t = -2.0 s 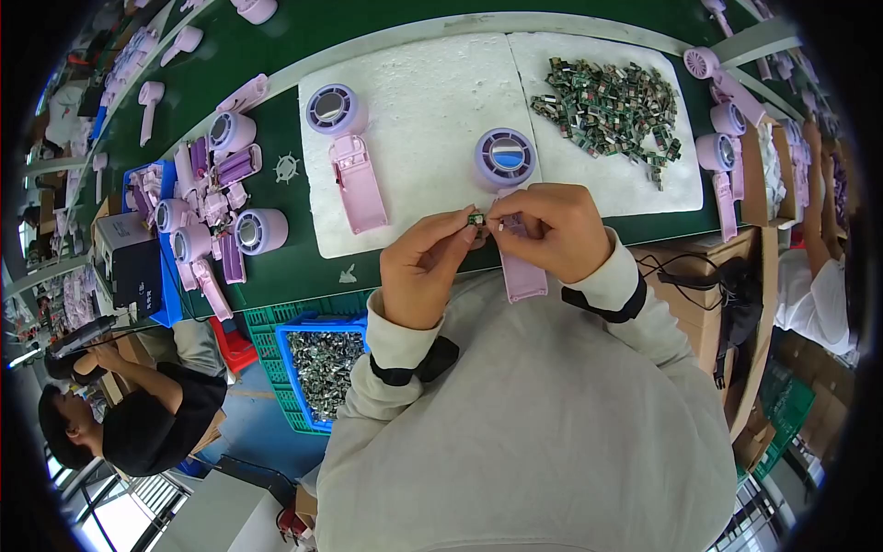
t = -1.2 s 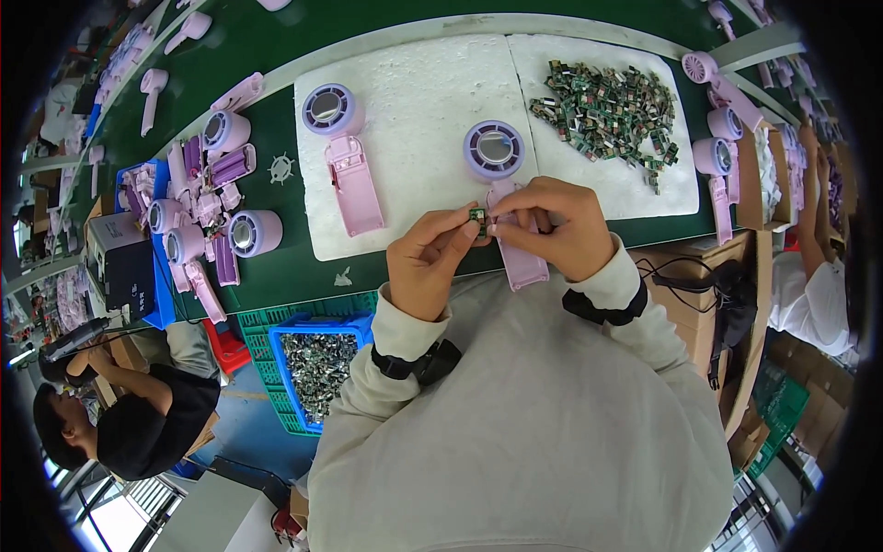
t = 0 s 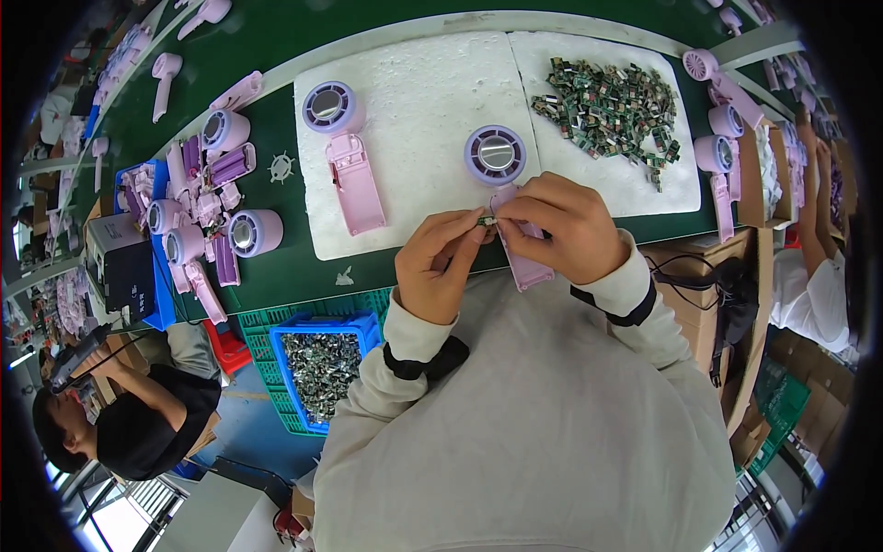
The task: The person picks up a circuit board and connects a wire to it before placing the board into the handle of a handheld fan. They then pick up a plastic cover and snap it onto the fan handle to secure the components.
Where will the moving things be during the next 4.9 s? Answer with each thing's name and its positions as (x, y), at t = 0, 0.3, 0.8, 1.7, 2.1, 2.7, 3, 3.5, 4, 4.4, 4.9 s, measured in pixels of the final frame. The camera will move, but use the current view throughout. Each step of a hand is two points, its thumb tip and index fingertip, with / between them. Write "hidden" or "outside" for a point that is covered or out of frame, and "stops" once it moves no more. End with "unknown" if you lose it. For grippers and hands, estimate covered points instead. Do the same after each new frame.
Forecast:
pink handheld fan with open handle: (505, 196) (502, 188) (520, 173) outside stops
pink handheld fan with open handle: hidden hidden outside outside outside outside (521, 138) (482, 178) (478, 178) (482, 186) (489, 193)
small green circuit board: (488, 221) (477, 212) (463, 203) hidden hidden hidden hidden hidden hidden hidden hidden
small green circuit board: hidden hidden hidden (523, 136) (514, 149) (487, 201) (459, 212) (471, 256) (494, 261) (441, 205) (466, 211)
left hand: (477, 238)/(481, 210) (473, 234)/(471, 204) (449, 225)/(452, 194) (509, 152)/(516, 128) (505, 169)/(510, 148) (483, 216)/(483, 184) (465, 231)/(454, 198) (473, 261)/(478, 239) (492, 274)/(497, 247) (442, 224)/(437, 194) (453, 229)/(451, 197)
right hand: (511, 228)/(506, 216) (495, 222)/(496, 211) (485, 207)/(489, 191) outside outside (710, 65)/(715, 50) (574, 233)/(569, 229) (499, 209)/(484, 188) (482, 204)/(472, 187) (477, 208)/(470, 191) (489, 214)/(483, 198)

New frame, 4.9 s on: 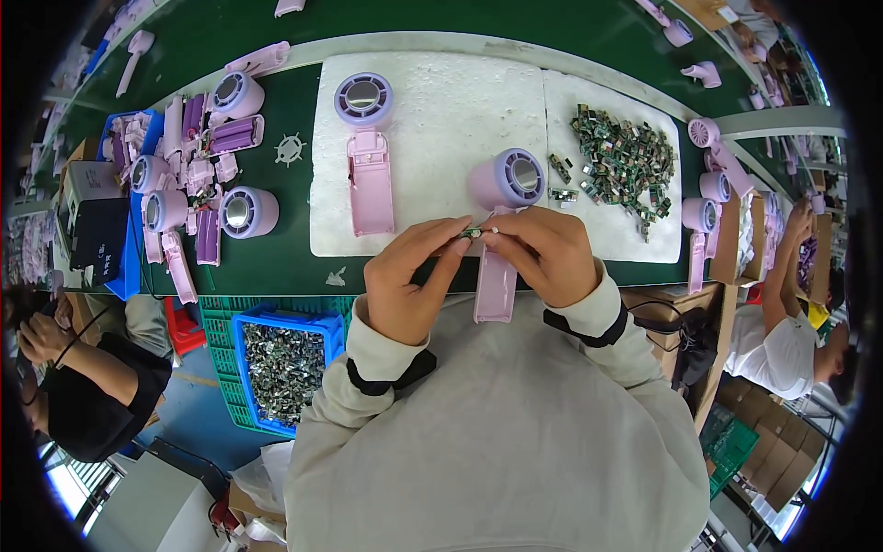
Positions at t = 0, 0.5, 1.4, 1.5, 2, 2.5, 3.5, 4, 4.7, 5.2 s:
pink handheld fan with open handle: (504, 221) (517, 223) (518, 232) (520, 229) (516, 219) (518, 203) (520, 220) (522, 224) (517, 210) (649, 14)
small green circuit board: (472, 233) (480, 243) (483, 250) (485, 245) (472, 229) (475, 222) (481, 239) (474, 234) (476, 201) (605, 2)
left hand: (456, 248)/(460, 217) (457, 253)/(469, 228) (469, 265)/(483, 245) (469, 260)/(481, 239) (462, 248)/(466, 221) (465, 242)/(468, 213) (467, 253)/(475, 225) (461, 250)/(467, 223) (466, 228)/(458, 184) (540, 215)/(554, 180)
right hand: (493, 240)/(491, 223) (498, 250)/(496, 233) (497, 262)/(499, 242) (501, 260)/(500, 238) (504, 251)/(496, 235) (497, 221)/(501, 205) (509, 250)/(510, 237) (501, 248)/(505, 237) (502, 211)/(509, 196) (635, 7)/(631, 10)

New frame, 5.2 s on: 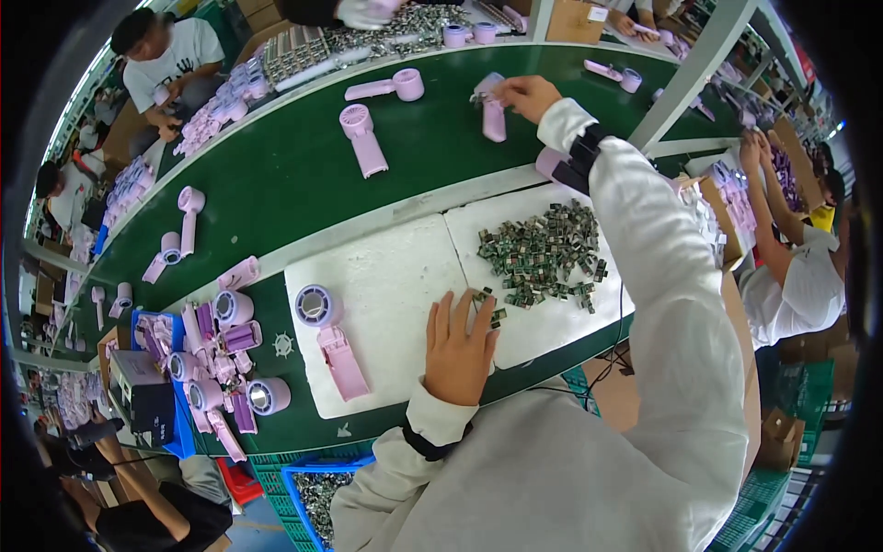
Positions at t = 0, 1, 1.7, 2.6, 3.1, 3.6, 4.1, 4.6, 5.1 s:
pink handheld fan with open handle: (491, 106) (448, 124) stops
pink handheld fan with open handle: (363, 138) (382, 130) (385, 320) (366, 367) (375, 371) (374, 378) (374, 378) (364, 375) (364, 376)
small green circuit board: (481, 297) (472, 337) (447, 392) (422, 400) (383, 372) (389, 370) (396, 373) (387, 364) (388, 364)
left hand: (488, 331)/(485, 299) (477, 350)/(471, 337) (455, 394)/(443, 382) (447, 410)/(434, 390) (392, 386)/(379, 360) (393, 384)/(381, 358) (398, 386)/(387, 363) (390, 375)/(375, 357) (394, 378)/(382, 354)
right hand: (500, 87)/(502, 90) (400, 141)/(428, 128) (458, 334)/(466, 317) (410, 364)/(399, 359) (414, 367)/(404, 362) (412, 373)/(404, 370) (413, 376)/(406, 373) (423, 371)/(394, 364) (409, 371)/(398, 359)

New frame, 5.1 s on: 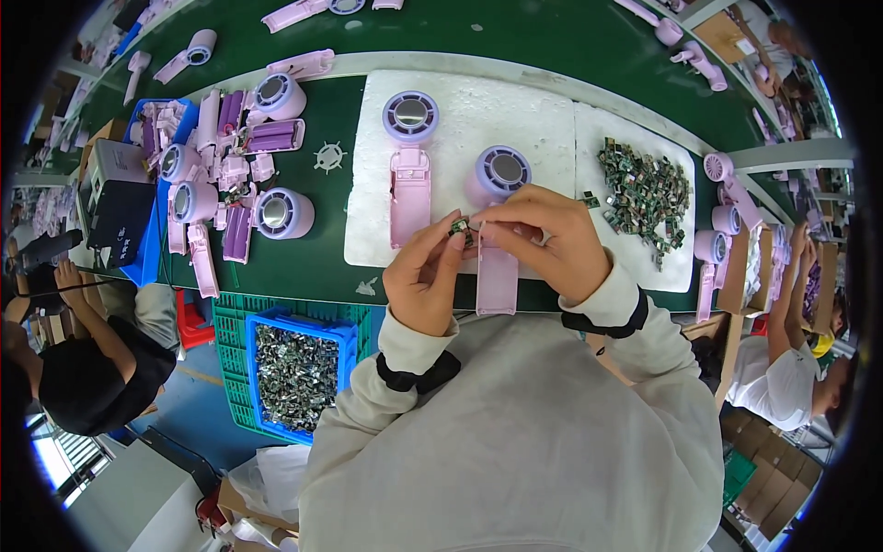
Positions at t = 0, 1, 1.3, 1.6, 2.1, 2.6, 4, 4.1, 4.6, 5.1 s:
pink handheld fan with open handle: (499, 218) (522, 220) (529, 221) (513, 213) (538, 215) (572, 10) (619, 39) stops
pink handheld fan with open handle: (389, 4) (389, 4) (389, 4) (389, 4) (389, 4) (389, 4) (572, 32) (576, 79) (542, 224) (538, 221)
small green circuit board: (459, 226) (494, 238) (501, 239) (487, 233) (517, 224) outside (632, 34) stops
small green circuit board: hidden hidden hidden hidden hidden hidden (510, 263) (498, 259) (550, 304) (534, 304)
left hand: (459, 245)/(457, 212) (468, 253)/(475, 223) (471, 255)/(479, 225) (467, 253)/(470, 223) (478, 247)/(474, 209) (580, 235)/(594, 201) (506, 273)/(513, 250) (499, 270)/(503, 242) (530, 314)/(549, 296) (527, 315)/(542, 297)
right hand: (491, 243)/(484, 224) (510, 239)/(506, 228) (511, 242)/(508, 232) (491, 250)/(492, 239) (502, 227)/(500, 212) (557, 7)/(564, 5) (585, 63)/(563, 69) (588, 122)/(567, 129) (538, 254)/(536, 237) (526, 247)/(516, 233)

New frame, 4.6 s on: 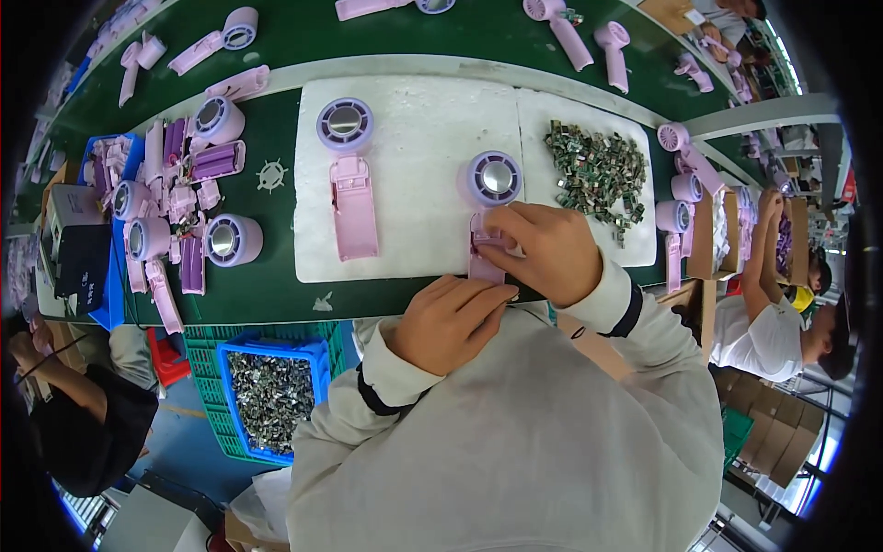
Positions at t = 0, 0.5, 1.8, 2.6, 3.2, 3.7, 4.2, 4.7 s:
small green circuit board: (512, 297) (495, 298) (456, 234) (464, 252) (453, 240) (455, 238) (451, 236) (466, 248)
left hand: (493, 309)/(510, 288) (490, 310)/(502, 291) (446, 251)/(450, 224) (453, 269)/(465, 247) (448, 256)/(452, 230) (448, 255)/(452, 228) (447, 253)/(452, 227) (453, 258)/(462, 235)
right hand: (494, 247)/(489, 230) (480, 242)/(467, 229) (482, 246)/(472, 231) (484, 257)/(483, 245) (497, 270)/(490, 258) (481, 273)/(472, 257) (478, 265)/(475, 248) (488, 254)/(490, 241)

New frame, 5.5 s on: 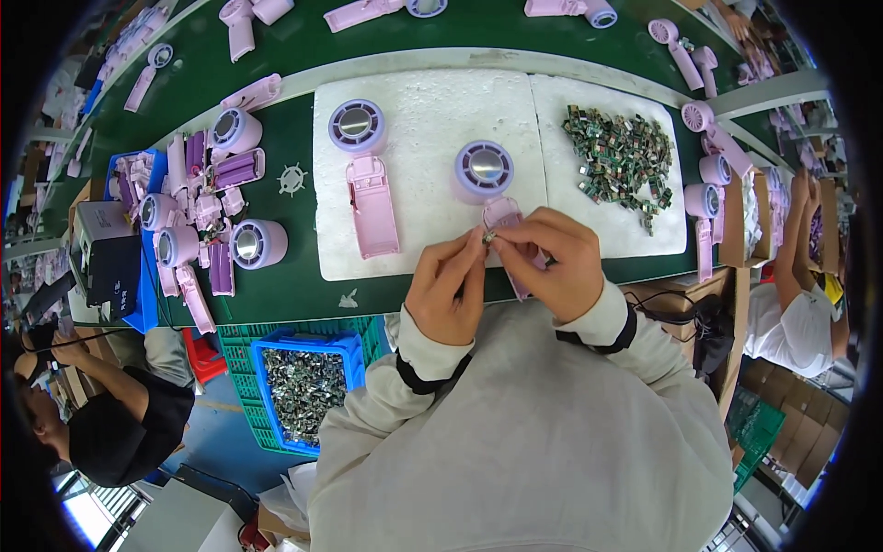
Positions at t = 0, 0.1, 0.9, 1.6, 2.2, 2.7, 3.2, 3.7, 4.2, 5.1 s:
pink handheld fan with open handle: (498, 213) (496, 214) (575, 89) (606, 9) stops
pink handheld fan with open handle: (577, 10) (577, 10) (577, 10) (627, 21) (526, 146) (495, 202) (495, 203) (485, 199) (483, 207) (479, 211)
small green circuit board: (488, 237) (485, 241) (508, 110) hidden hidden hidden hidden hidden hidden hidden
small green circuit board: hidden hidden hidden hidden (460, 221) (452, 230) (501, 284) (450, 243) (442, 226) (428, 226)
left hand: (475, 258)/(480, 229) (473, 262)/(477, 235) (521, 231)/(510, 182) (561, 217)/(573, 198) (451, 251)/(452, 219) (449, 256)/(446, 225) (492, 292)/(500, 274) (452, 259)/(448, 231) (456, 237)/(437, 208) (439, 241)/(423, 215)
right hand: (503, 246)/(502, 233) (496, 254)/(496, 240) (527, 73)/(505, 39) (618, 24)/(613, 13) (589, 154)/(581, 134) (502, 233)/(496, 210) (489, 239)/(468, 224) (478, 224)/(464, 212) (479, 230)/(464, 214) (463, 228)/(461, 212)

